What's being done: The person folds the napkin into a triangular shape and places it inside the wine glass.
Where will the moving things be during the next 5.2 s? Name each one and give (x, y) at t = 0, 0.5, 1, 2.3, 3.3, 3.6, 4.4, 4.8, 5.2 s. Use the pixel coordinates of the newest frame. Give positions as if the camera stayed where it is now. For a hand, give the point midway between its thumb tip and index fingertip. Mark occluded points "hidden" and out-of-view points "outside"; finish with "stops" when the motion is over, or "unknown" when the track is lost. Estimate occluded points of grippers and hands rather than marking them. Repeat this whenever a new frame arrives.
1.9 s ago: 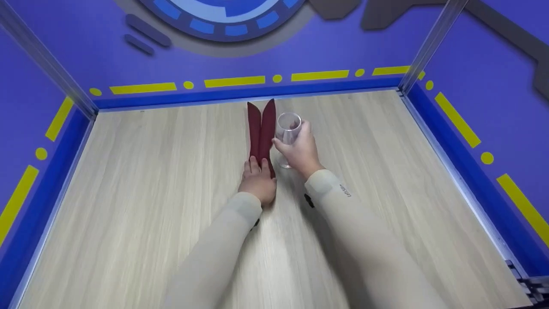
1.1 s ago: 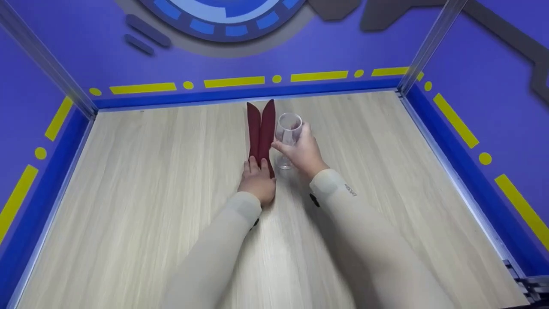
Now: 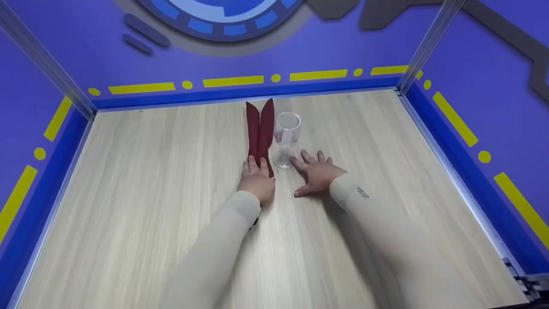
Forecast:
dark red folded cloth napkin: (259, 142) (259, 141) (256, 141) (249, 146) (221, 126) (217, 125) (212, 112) (216, 103) (225, 96)
left hand: (272, 170) (272, 169) (270, 170) (256, 169) (241, 136) (240, 134) (233, 113) (239, 105) (249, 98)

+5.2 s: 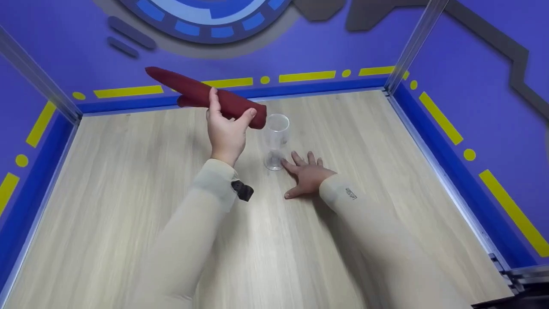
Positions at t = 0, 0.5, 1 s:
dark red folded cloth napkin: (212, 99) (224, 91) (232, 91)
left hand: (236, 100) (252, 96) (261, 99)

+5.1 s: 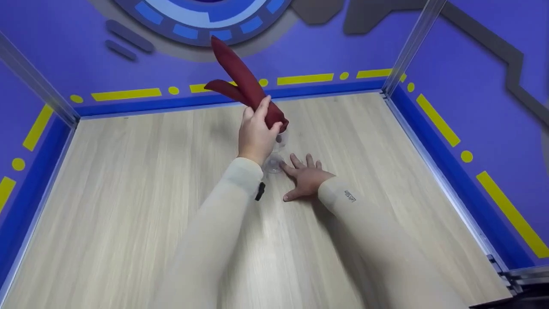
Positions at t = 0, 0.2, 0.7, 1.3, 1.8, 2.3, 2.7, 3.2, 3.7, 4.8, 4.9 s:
dark red folded cloth napkin: (251, 90) (252, 90) (257, 95) (255, 92) (259, 93) (257, 96) (259, 100) (265, 99) (263, 105) stops
left hand: (280, 111) (281, 111) (282, 113) (278, 110) (282, 115) (272, 106) (272, 105) (281, 116) (281, 116) (286, 123) (285, 124)

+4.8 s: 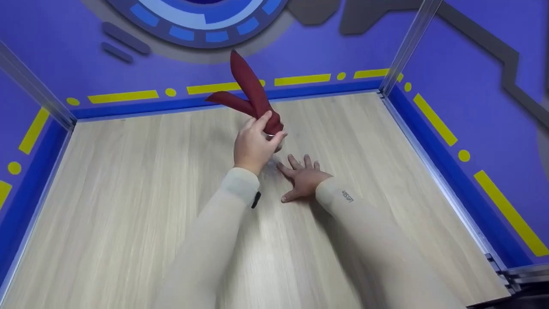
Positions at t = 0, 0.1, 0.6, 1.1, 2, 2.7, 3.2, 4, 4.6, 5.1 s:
dark red folded cloth napkin: (260, 106) (259, 106) (258, 106) (258, 104) (258, 106) (258, 106) (259, 111) (260, 117) stops
left hand: (282, 124) (282, 125) (281, 126) (279, 124) (275, 121) (276, 122) (273, 122) (244, 122) stops

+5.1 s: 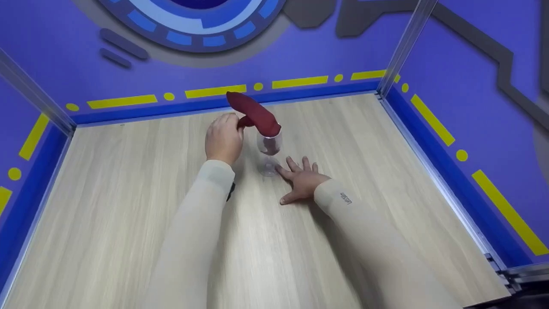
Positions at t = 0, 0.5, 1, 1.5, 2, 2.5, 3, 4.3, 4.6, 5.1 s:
dark red folded cloth napkin: (259, 120) (259, 121) (260, 122) (260, 123) (257, 125) (251, 125) (250, 125) (269, 124) (272, 126) (272, 128)
right hand: (281, 187) (281, 187) (281, 187) (279, 191) (243, 115) (244, 117) (243, 114) (278, 109) (286, 109) (291, 117)

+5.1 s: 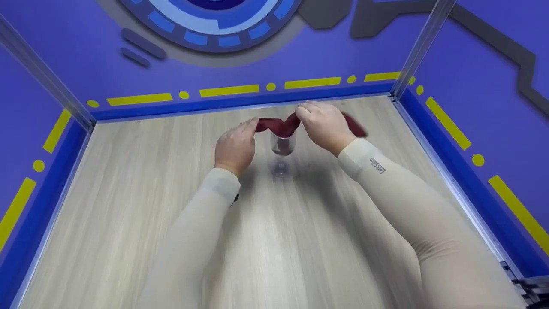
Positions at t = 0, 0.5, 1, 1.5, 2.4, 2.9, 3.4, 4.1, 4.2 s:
left hand: (259, 128) (268, 130) (269, 131) (280, 131) stops
right hand: (304, 117) (297, 122) (300, 126) stops

